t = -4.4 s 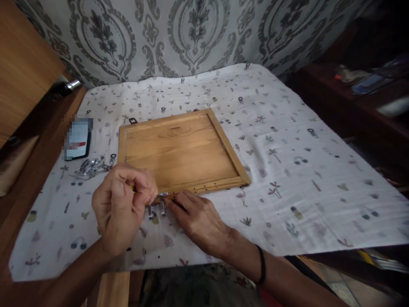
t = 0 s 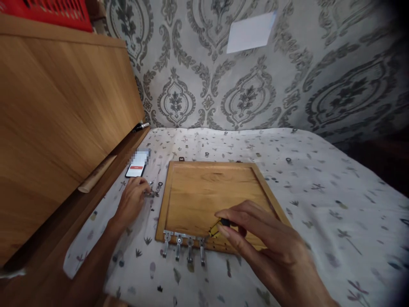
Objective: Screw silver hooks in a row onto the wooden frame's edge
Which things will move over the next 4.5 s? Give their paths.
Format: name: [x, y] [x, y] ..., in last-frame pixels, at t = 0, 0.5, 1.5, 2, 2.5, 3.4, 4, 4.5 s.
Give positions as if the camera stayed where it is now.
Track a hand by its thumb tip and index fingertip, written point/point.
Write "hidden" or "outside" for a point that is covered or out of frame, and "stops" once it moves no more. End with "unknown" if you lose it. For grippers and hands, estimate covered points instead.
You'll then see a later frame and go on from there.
yellow and black screwdriver: [217, 228] [213, 223] [215, 223] [220, 225] [224, 223] [229, 224] stops
left hand: [140, 190]/[150, 193] [146, 195]/[149, 198] [149, 193]/[153, 197] [151, 194]/[151, 200] [195, 223]/[193, 225] [207, 235]/[201, 240] [206, 237]/[203, 242] [207, 235]/[206, 241]
right hand: [222, 221]/[216, 222] [217, 216]/[213, 215] [219, 218]/[215, 216] [218, 220]/[214, 215] [220, 222]/[215, 216] [223, 225]/[217, 220] [224, 227]/[217, 219] [224, 229]/[218, 225]

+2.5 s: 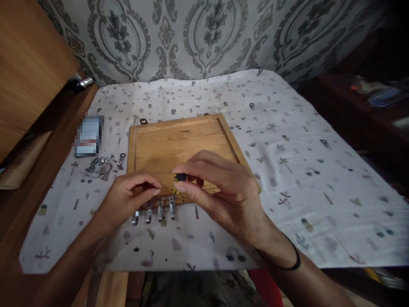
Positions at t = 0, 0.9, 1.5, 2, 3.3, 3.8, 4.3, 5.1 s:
yellow and black screwdriver: [178, 182] [183, 181] [184, 181] [183, 184] [184, 192] [183, 192] stops
left hand: [159, 187]/[158, 190] [174, 194]/[170, 199] [173, 196]/[172, 201] [174, 194]/[174, 199] [172, 197]/[167, 201] [172, 193]/[171, 203] [174, 190]/[165, 205] [172, 185]/[171, 192]
right hand: [172, 183]/[168, 177] [175, 185]/[171, 181] [175, 187]/[170, 180] [175, 190]/[171, 186] [177, 205]/[168, 194] [176, 201]/[167, 190] [176, 200]/[168, 194] [174, 202]/[166, 189]

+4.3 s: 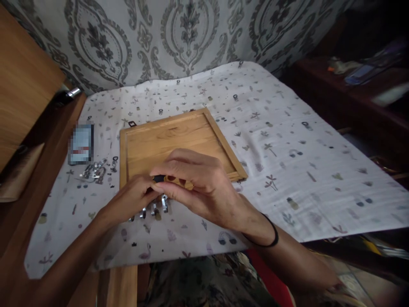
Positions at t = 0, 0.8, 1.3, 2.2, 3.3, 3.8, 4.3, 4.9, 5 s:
left hand: [164, 185]/[157, 199] [161, 180]/[162, 187] [154, 180]/[159, 189] [161, 189]/[159, 200] unknown

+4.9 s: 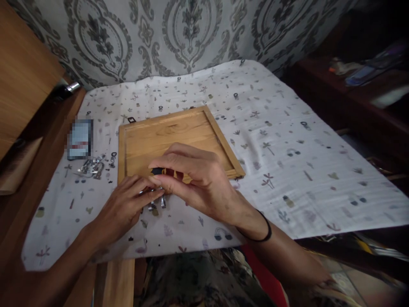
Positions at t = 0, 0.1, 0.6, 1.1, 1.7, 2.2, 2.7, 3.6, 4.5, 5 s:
yellow and black screwdriver: [157, 172] [158, 172] [157, 173] [157, 173] [157, 172] [156, 173] [158, 174] [159, 173] [164, 182] [164, 181]
left hand: [145, 194]/[170, 191] [145, 194]/[169, 190] [144, 193]/[169, 191] [146, 190]/[169, 189] [98, 163]/[104, 160] [134, 184]/[144, 183] [167, 206]/[165, 196] [163, 204]/[164, 200] stops
right hand: [148, 178]/[145, 174] [149, 178]/[145, 174] [151, 177]/[146, 178] [150, 179]/[147, 175] [151, 175]/[148, 174] [150, 176]/[148, 175] [151, 177]/[147, 172] [156, 174]/[153, 170] [169, 179]/[164, 175] [169, 180]/[164, 174]

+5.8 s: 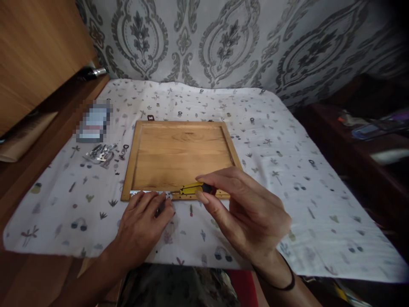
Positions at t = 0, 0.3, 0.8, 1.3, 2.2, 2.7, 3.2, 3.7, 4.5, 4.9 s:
yellow and black screwdriver: [192, 189] [189, 188] [186, 183] [182, 177] [178, 173] [178, 174] [176, 176] stops
right hand: [195, 189]/[193, 183] [194, 187]/[188, 181] [182, 179]/[189, 177] [182, 175]/[178, 164] [175, 169]/[174, 153] [173, 172]/[172, 156] [170, 177]/[168, 161] [160, 174]/[174, 167] [163, 182]/[166, 173] [163, 184]/[165, 175]

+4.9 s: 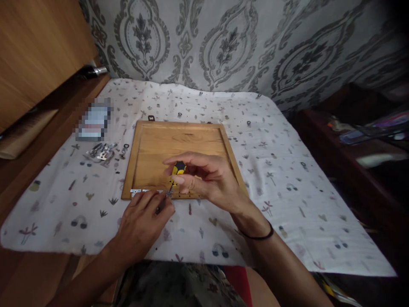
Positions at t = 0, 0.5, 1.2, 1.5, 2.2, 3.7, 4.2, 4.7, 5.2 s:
yellow and black screwdriver: [178, 173] [191, 170] [185, 174] [184, 176] [184, 173] [188, 173] stops
left hand: [167, 207]/[171, 203] [168, 207]/[170, 203] [168, 207]/[170, 203] [171, 208]/[171, 202] [108, 159]/[117, 158] [163, 193]/[163, 198] [170, 195]/[168, 199] [172, 193]/[167, 199] [173, 193]/[169, 196]
right hand: [169, 181]/[168, 174] [179, 163]/[194, 166] [173, 174]/[181, 175] [171, 177]/[176, 179] [174, 173]/[181, 180] [177, 175]/[180, 175] [179, 173]/[181, 177] [184, 172]/[185, 181] [180, 171]/[183, 179]

